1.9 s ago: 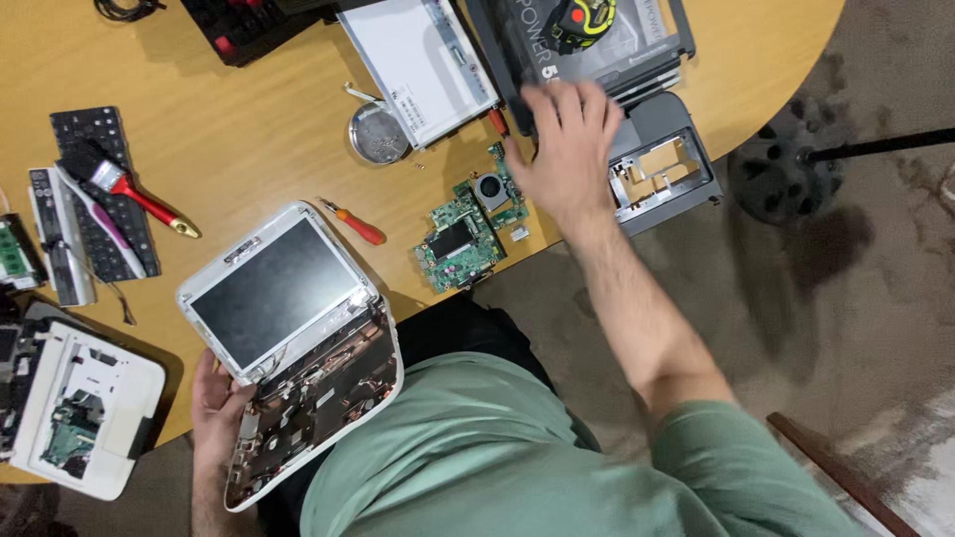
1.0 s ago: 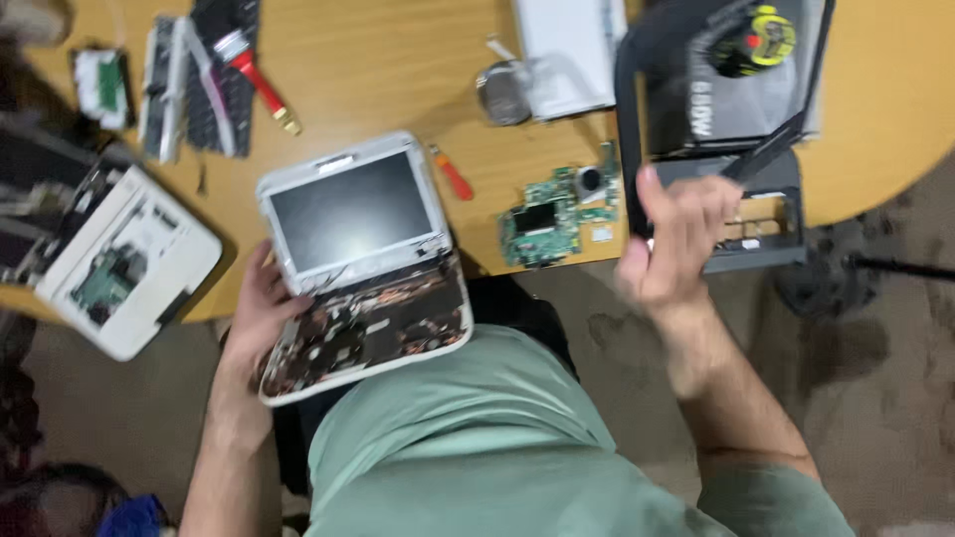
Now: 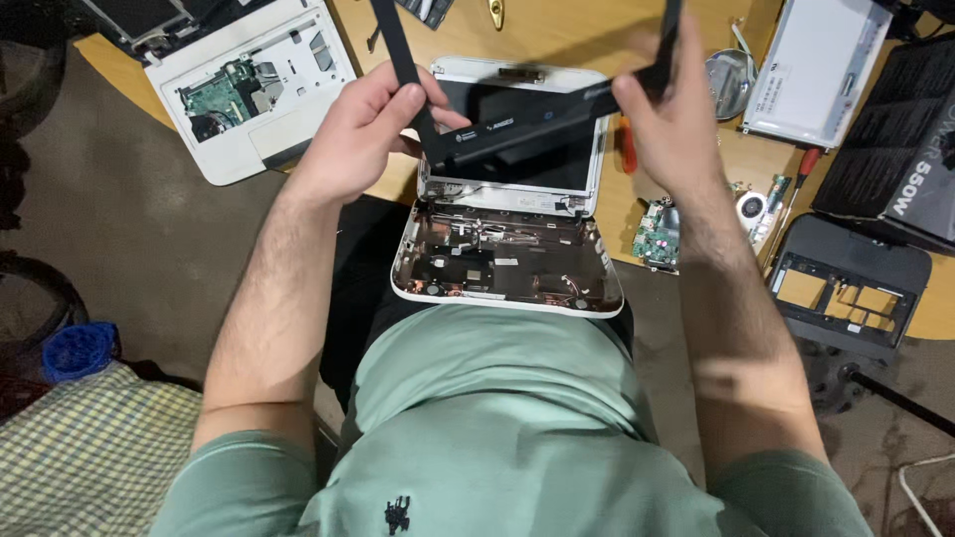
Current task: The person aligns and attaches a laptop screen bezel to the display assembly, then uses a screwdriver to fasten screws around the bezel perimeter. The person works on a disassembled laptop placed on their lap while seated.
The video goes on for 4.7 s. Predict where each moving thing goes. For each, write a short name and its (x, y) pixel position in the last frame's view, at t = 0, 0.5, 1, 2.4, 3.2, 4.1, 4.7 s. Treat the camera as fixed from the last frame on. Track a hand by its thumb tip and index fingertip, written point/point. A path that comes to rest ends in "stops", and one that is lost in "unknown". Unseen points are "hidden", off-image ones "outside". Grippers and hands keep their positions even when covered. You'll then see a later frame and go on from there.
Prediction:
white laptop with exposed chassis: (507, 221) (507, 221) (507, 221) (497, 198) (493, 187) stops
black screen bezel: (534, 116) (511, 163) (508, 180) (540, 135) (534, 125) (508, 142) (500, 151)
left hand: (422, 87)/(438, 101) (422, 150)/(421, 114) (417, 176)/(414, 134) (418, 191)/(413, 143) (412, 178)/(410, 134) (413, 171)/(409, 128) (415, 179)/(416, 139)
right hand: (618, 77)/(669, 4) (587, 175)/(617, 134) (588, 187)/(616, 144) (603, 167)/(636, 132) (600, 150)/(638, 114) (590, 151)/(620, 119) (586, 158)/(620, 127)

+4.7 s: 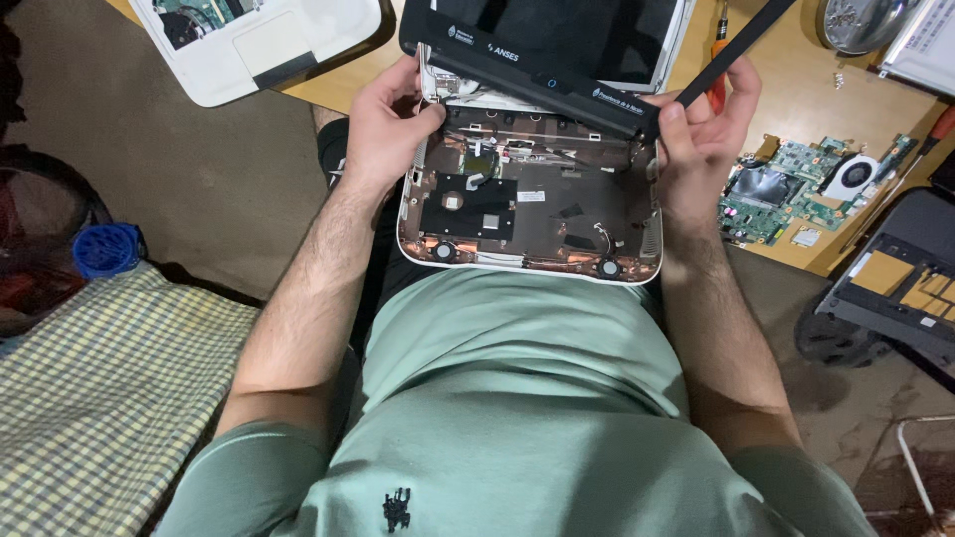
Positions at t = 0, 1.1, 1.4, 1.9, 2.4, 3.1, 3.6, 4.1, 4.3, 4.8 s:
black screen bezel: (552, 81) (642, 49) (638, 49) (626, 48) (611, 49) (608, 53) (608, 55) (609, 57) (610, 58) (667, 53)
left hand: (441, 111)/(444, 57) (426, 100)/(403, 44) (426, 101)/(407, 44) (420, 98)/(408, 42) (422, 97)/(405, 41) (420, 95)/(402, 42) (418, 87)/(404, 39) (420, 96)/(406, 42) (421, 94)/(410, 42) (421, 92)/(399, 32)
right hand: (668, 102)/(721, 57) (694, 68)/(757, 21) (693, 69)/(756, 23) (685, 70)/(748, 22) (682, 74)/(744, 29) (677, 74)/(744, 27) (678, 72)/(743, 27) (677, 73)/(742, 28) (675, 74)/(741, 28) (728, 51)/(804, 11)

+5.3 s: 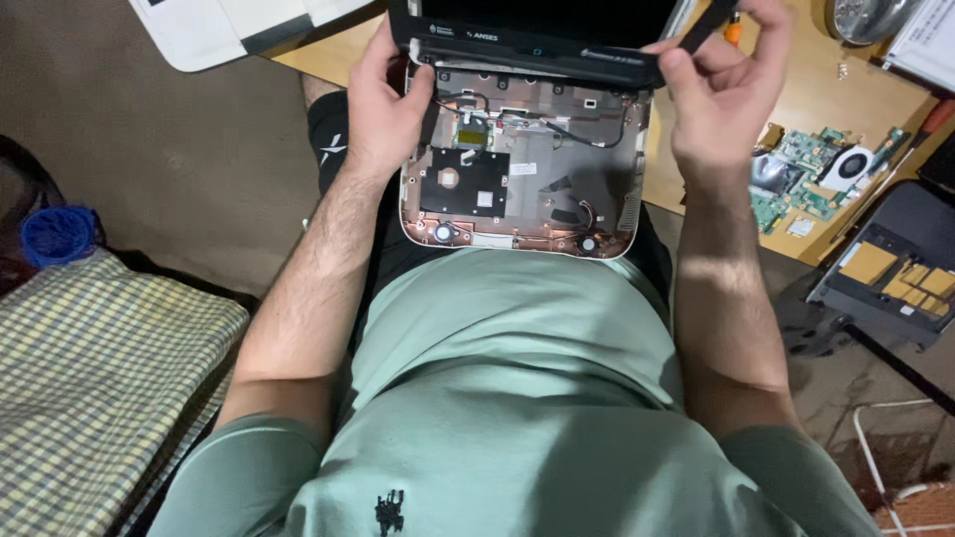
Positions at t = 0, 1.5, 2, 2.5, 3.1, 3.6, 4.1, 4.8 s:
left hand: (423, 66)/(425, 14) (421, 74)/(385, 1) (420, 71)/(395, 16) (419, 65)/(406, 37) (416, 69)/(401, 36) (414, 59)/(398, 27) (419, 56)/(403, 19) (410, 61)/(408, 22)
right hand: (669, 46)/(724, 6) (659, 48)/outside (655, 41)/outside (653, 55)/outside (649, 56)/outside (649, 49)/outside (668, 52)/(688, 5) (658, 61)/(673, 9)

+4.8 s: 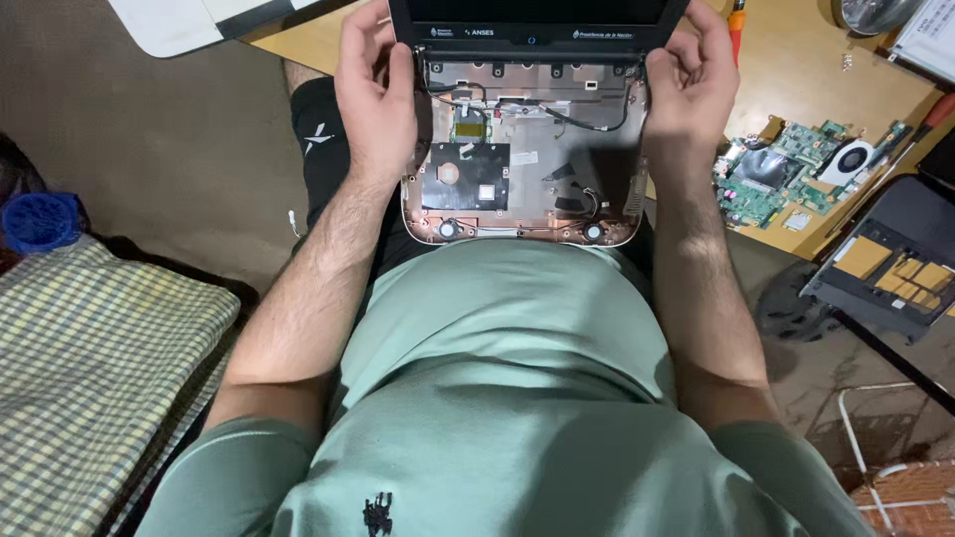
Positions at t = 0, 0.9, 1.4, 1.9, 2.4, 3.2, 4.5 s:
white laptop with exposed chassis: (527, 110) (531, 105) (534, 105) (534, 104) (496, 109) (485, 102) (494, 104)
black screen bezel: (533, 36) (536, 28) (537, 27) (538, 29) (545, 24) (561, 11) (566, 19)
left hand: (397, 49)/(394, 8) (403, 45)/outside (408, 49)/outside (410, 44)/outside (413, 48)/outside (433, 66)/outside (417, 49)/outside
right hand: (657, 51)/outside (676, 22)/outside (659, 34)/outside (653, 36)/outside (461, 54)/(454, 32) (451, 49)/(456, 55) (452, 51)/(447, 51)

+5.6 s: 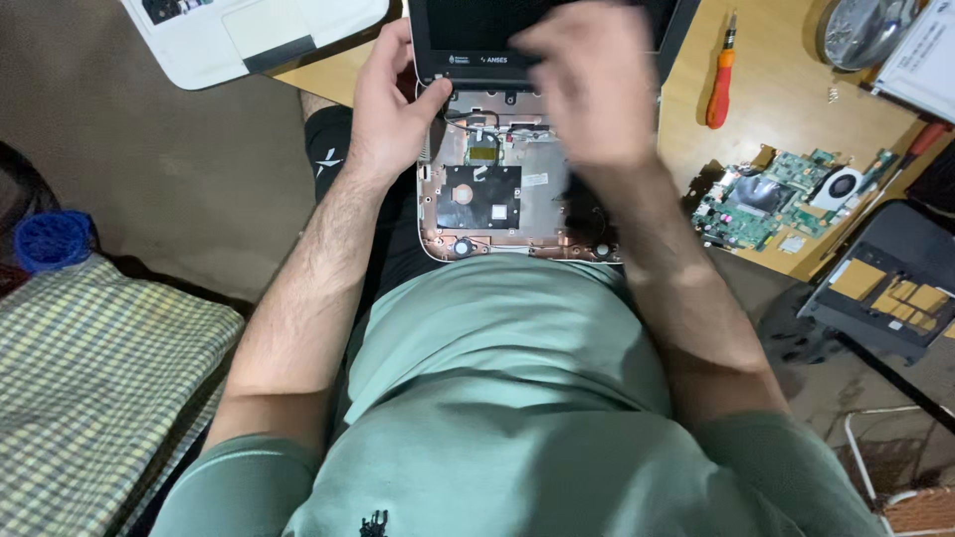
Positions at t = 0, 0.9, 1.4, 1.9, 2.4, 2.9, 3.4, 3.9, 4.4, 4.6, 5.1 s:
white laptop with exposed chassis: (525, 125) (539, 126) (540, 129) (538, 110) (537, 110) (535, 113) (541, 109) (539, 114) (540, 108) (541, 107) (545, 99)
black screen bezel: (525, 63) (545, 70) (544, 73) (541, 69) (539, 70) (537, 73) (542, 68) (542, 77) (545, 74) (546, 76) (553, 47)
left hand: (450, 79)/(438, 33) (473, 86)/(437, 32) (485, 88)/(436, 41) (480, 79)/(435, 28) (476, 82)/(434, 35) (458, 64)/(438, 31) (420, 37)/(433, 1) (421, 43)/outside outside outside outside
right hand: (550, 66)/(523, 37) (606, 96)/(661, 23) (595, 90)/(665, 21) (643, 105)/(657, 25) (645, 97)/(660, 22) (659, 69)/(652, 59) (671, 33)/(663, 11) (671, 41)/(670, 2) (686, 1)/outside (686, 3)/outside outside

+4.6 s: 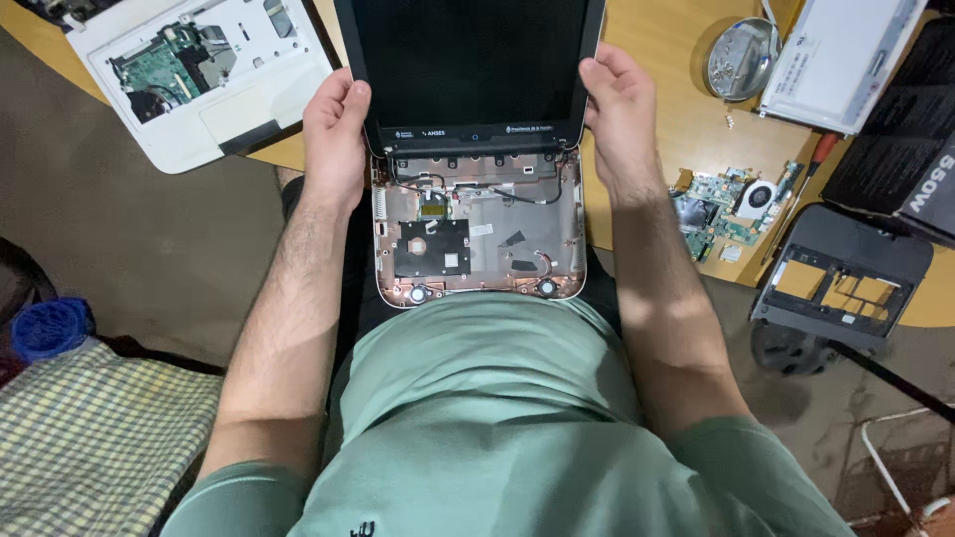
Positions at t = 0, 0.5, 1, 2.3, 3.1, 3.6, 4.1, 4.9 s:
white laptop with exposed chassis: (476, 158) (475, 151) (481, 157) (485, 172) (490, 171) (475, 174) (452, 183) (451, 199)
black screen bezel: (476, 133) (475, 110) (485, 72) (497, 90) (517, 85) (494, 85) (492, 98) (505, 87)
left hand: (364, 83)/(380, 74) (351, 26)/(364, 8) (335, 45)/(359, 30) (417, 53)/(417, 49) (501, 54)/(494, 50) (369, 56)/(377, 40) (351, 62)/(369, 45) (350, 88)/(364, 75)
right hand: (581, 65)/(572, 46) (593, 27)/(586, 20) (627, 48)/(629, 30) (601, 65)/(608, 53) (541, 57)/(542, 55) (432, 64)/(424, 35) (384, 50)/(390, 55) (339, 60)/(352, 59)

